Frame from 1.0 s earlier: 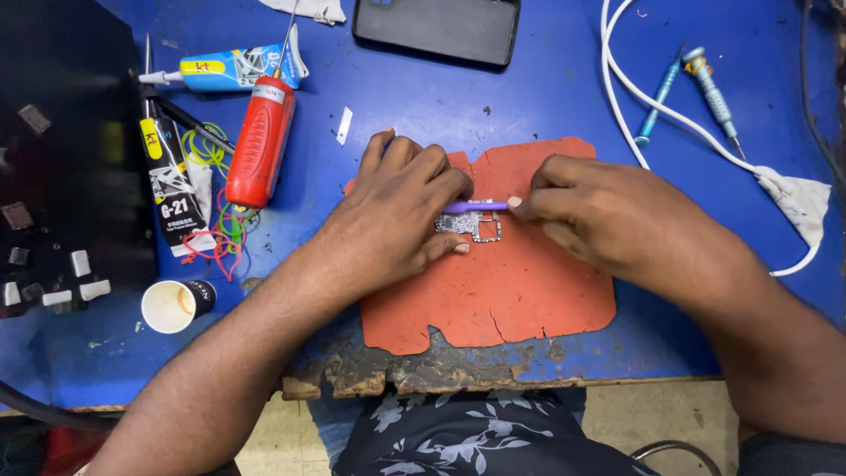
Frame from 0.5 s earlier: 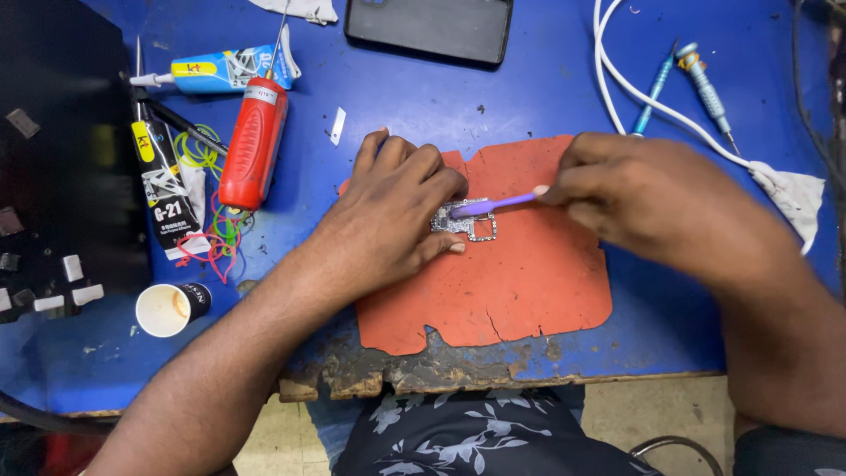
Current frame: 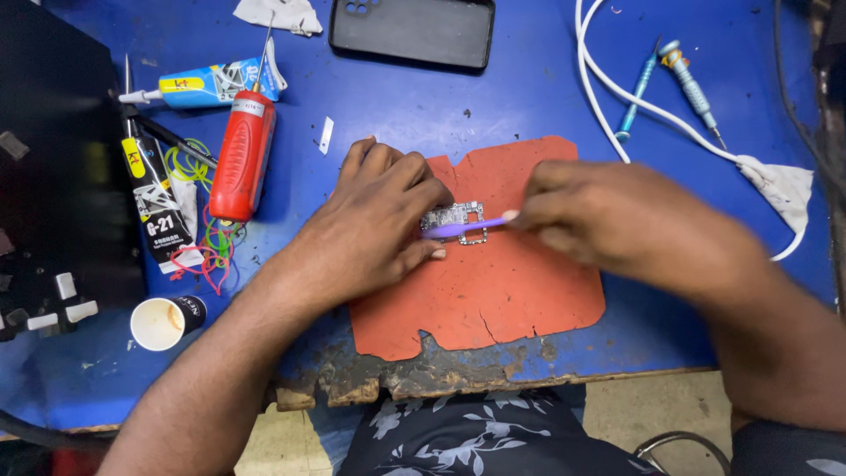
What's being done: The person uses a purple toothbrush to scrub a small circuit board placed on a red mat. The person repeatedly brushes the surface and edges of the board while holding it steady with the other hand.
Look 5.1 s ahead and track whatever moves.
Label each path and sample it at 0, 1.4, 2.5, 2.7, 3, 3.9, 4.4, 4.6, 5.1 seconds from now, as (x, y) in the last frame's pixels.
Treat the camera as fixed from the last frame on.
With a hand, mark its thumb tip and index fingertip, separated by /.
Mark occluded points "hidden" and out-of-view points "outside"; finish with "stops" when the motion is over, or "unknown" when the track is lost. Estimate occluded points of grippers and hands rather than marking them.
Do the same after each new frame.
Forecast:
purple toothbrush: (490, 223) (506, 203) (484, 212) (497, 205) (503, 203) (529, 162) (522, 171) (525, 181) (519, 202)
small circuit board: (453, 221) (455, 226) (457, 225) (455, 225) (456, 226) (454, 242) (441, 229) (453, 244) (462, 246)
left hand: (441, 257)/(442, 201) (443, 254)/(441, 206) (444, 253)/(443, 204) (444, 255)/(444, 204) (443, 255)/(443, 205) (411, 244)/(462, 218) (441, 274)/(440, 191) (433, 273)/(462, 211) (421, 266)/(464, 217)
right hand: (550, 236)/(524, 219) (557, 226)/(530, 212) (545, 229)/(519, 213) (540, 226)/(514, 212) (547, 228)/(523, 212) (573, 175)/(565, 149) (562, 163)/(553, 143) (558, 176)/(565, 147) (523, 194)/(538, 175)

